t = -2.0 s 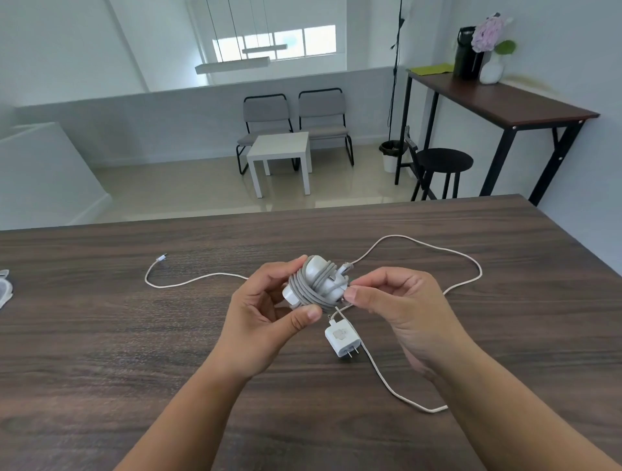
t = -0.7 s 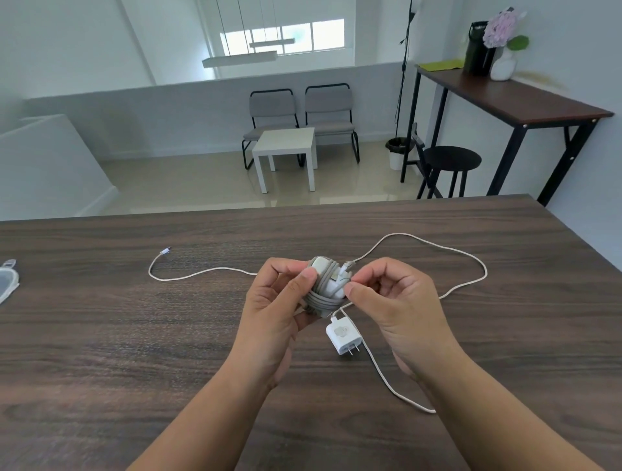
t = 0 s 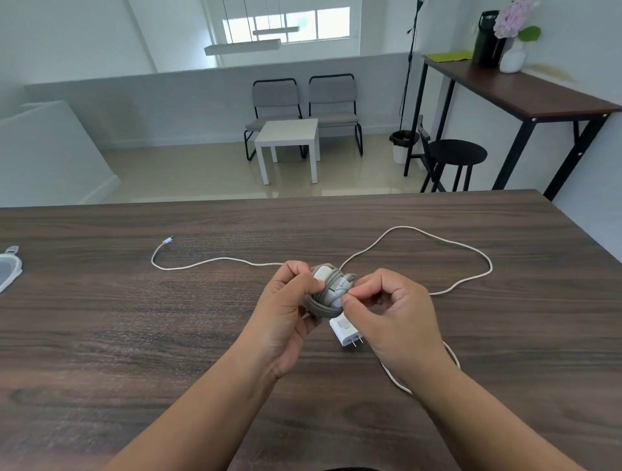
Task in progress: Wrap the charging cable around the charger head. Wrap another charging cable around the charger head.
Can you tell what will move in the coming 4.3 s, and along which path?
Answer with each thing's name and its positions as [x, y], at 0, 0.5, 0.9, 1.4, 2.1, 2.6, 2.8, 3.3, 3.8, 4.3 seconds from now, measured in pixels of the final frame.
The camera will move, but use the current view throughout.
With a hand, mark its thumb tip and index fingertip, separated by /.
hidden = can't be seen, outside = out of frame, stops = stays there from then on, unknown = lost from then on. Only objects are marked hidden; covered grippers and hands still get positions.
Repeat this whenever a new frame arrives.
white charger with coiled cable: [328, 289] [330, 280] [330, 277] [335, 281] [331, 288] [303, 291] [284, 302] [269, 317] [277, 318] hidden
left hand: [327, 288]/[308, 280] [334, 287]/[317, 278] [330, 286]/[314, 276] [326, 284]/[310, 275] [327, 283]/[324, 264] [299, 295]/[294, 272] [284, 307]/[278, 290] [269, 314]/[257, 303] [271, 318]/[265, 304] [324, 310]/[334, 298]
right hand: [344, 300]/[350, 300] [343, 289]/[355, 285] [345, 288]/[354, 280] [359, 292]/[354, 287] [346, 288]/[361, 275] [323, 313]/[319, 284] [299, 318]/[295, 296] [283, 327]/[278, 303] [303, 331]/[306, 299] [382, 328]/[379, 319]

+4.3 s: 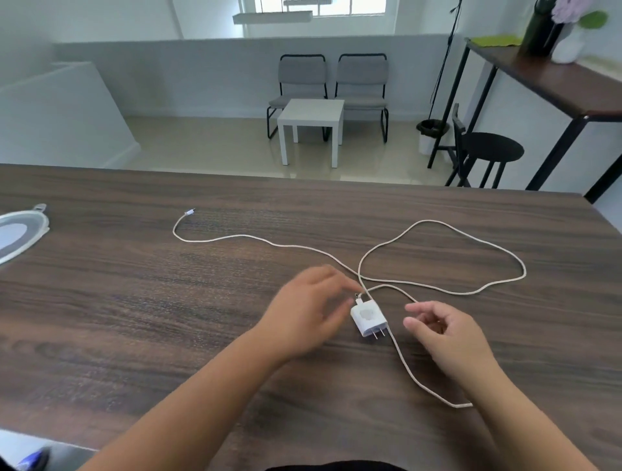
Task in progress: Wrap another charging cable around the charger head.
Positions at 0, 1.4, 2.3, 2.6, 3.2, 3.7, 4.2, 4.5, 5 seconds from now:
white charger with long white cable: [368, 317] [410, 295] [403, 220] [397, 182] [396, 214] [401, 242] [413, 261] [412, 269] [418, 283]
left hand: [351, 300]/[361, 289] [405, 292]/[423, 265] [401, 218]/[394, 199] [394, 179]/[373, 157] [396, 221]/[381, 195] [400, 258]/[384, 217] [404, 268]/[405, 225] [398, 276]/[410, 235] [400, 288]/[413, 248]
right hand: [405, 323]/[404, 314] [436, 254]/[426, 238] [417, 236]/[403, 196] [394, 216]/[376, 220] [415, 232]/[414, 243] [415, 240]/[425, 237] [415, 242]/[419, 236] [425, 227]/[421, 226] [429, 235]/[424, 236]

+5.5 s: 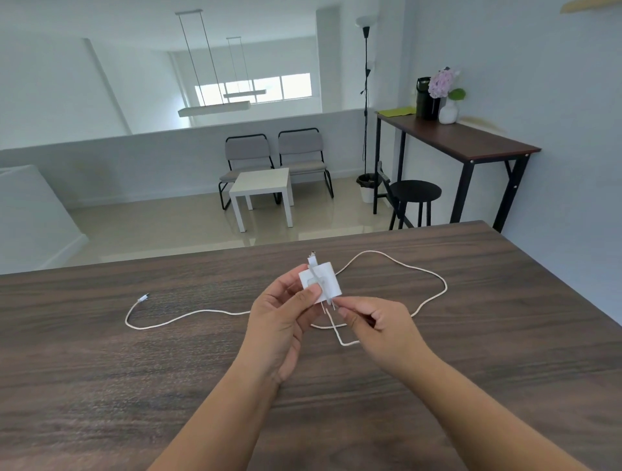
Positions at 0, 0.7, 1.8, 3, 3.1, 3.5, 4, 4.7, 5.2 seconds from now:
white charger with long white cable: [321, 282] [323, 298] [349, 330] [307, 289] [300, 284] [303, 282] [310, 297] [337, 326] [324, 292]
left hand: [317, 291]/[315, 268] [327, 308]/[316, 278] [342, 339]/[346, 300] [312, 293]/[294, 282] [301, 291]/[289, 281] [300, 289]/[290, 280] [315, 308]/[301, 291] [332, 337]/[328, 306] [322, 298]/[311, 283]
right hand: [341, 311]/[330, 301] [339, 318]/[347, 319] [347, 299]/[358, 303] [324, 318]/[332, 328] [325, 322]/[329, 332] [331, 313]/[336, 322] [330, 301]/[336, 310] [341, 306]/[349, 302] [336, 311]/[328, 305]

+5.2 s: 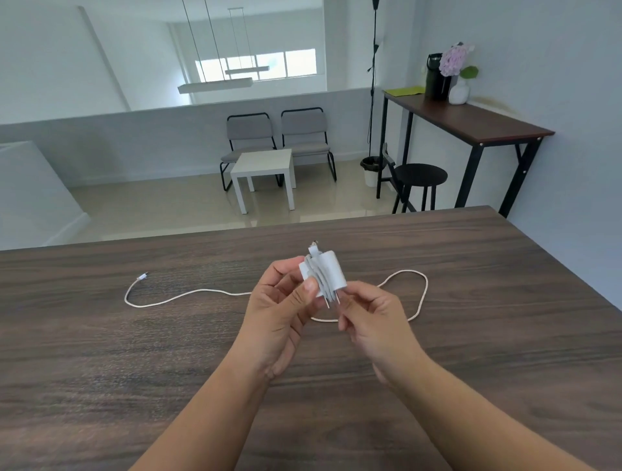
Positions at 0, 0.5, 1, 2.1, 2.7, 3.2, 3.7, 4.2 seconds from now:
white charger with long white cable: [324, 274] [308, 269] [307, 276] [332, 296] [311, 263] [301, 264] [301, 262] [310, 266]
left hand: [321, 280]/[311, 264] [308, 278]/[295, 263] [303, 284]/[296, 268] [327, 301]/[326, 260] [306, 269]/[297, 248] [293, 272]/[288, 255] [288, 270]/[293, 251] [310, 272]/[294, 252]
right hand: [336, 293]/[327, 288] [327, 303]/[329, 313] [332, 300]/[328, 307] [345, 265]/[347, 274] [331, 286]/[313, 278] [322, 301]/[317, 305] [326, 302]/[314, 299] [322, 293]/[326, 300]

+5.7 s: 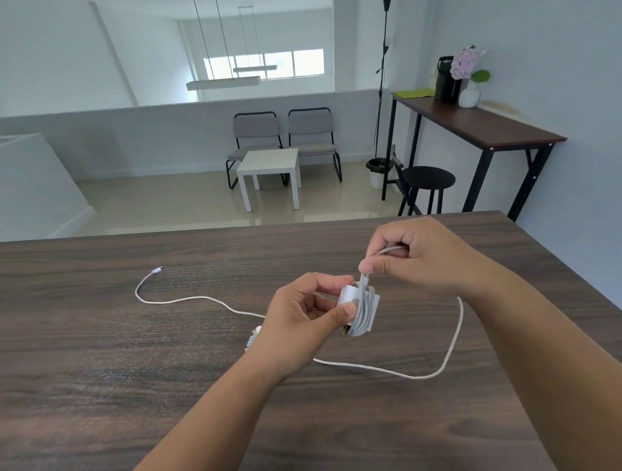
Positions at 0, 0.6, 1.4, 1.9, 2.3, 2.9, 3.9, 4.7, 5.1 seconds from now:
white charger with long white cable: [360, 308] [368, 308] [333, 264] [340, 270] [350, 290] [341, 265] [338, 254] [336, 293] [325, 267]
left hand: [353, 308]/[353, 286] [360, 308]/[360, 276] [323, 270]/[318, 248] [335, 278]/[328, 247] [340, 293]/[343, 260] [324, 254]/[330, 257] [321, 253]/[332, 237] [350, 309]/[337, 282] [319, 270]/[314, 257]
right hand: [358, 267]/[368, 269] [359, 263]/[362, 270] [353, 306]/[352, 315] [350, 292]/[353, 294] [360, 292]/[368, 275] [358, 270]/[353, 254] [354, 269]/[359, 271] [352, 278]/[347, 288] [349, 283]/[332, 270]

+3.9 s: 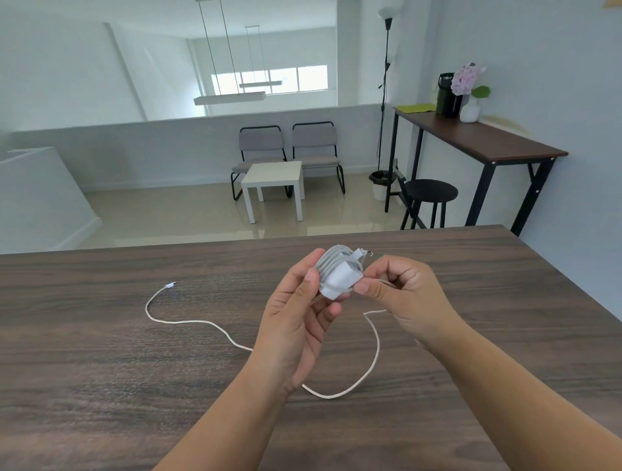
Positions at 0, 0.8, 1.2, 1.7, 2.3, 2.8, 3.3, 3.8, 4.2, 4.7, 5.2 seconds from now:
white charger with long white cable: [339, 272] [338, 310] [327, 284] [346, 294] [339, 310] [334, 288] [353, 312] [342, 324] [337, 300] [360, 322] [346, 322]
left hand: [322, 272]/[333, 255] [352, 326]/[339, 299] [321, 287]/[316, 274] [327, 290]/[343, 278] [351, 324]/[339, 302] [326, 286]/[323, 281] [341, 301]/[352, 293] [350, 334]/[345, 309] [333, 298]/[326, 287] [351, 318]/[354, 303] [355, 333]/[351, 308]
right hand: [355, 287]/[361, 289] [353, 295]/[348, 305] [351, 301]/[334, 287] [360, 305]/[362, 312] [359, 298]/[355, 306] [355, 314]/[344, 319] [367, 310]/[367, 327] [363, 306]/[356, 313] [364, 324]/[348, 313] [374, 326]/[368, 337] [375, 313]/[358, 312]

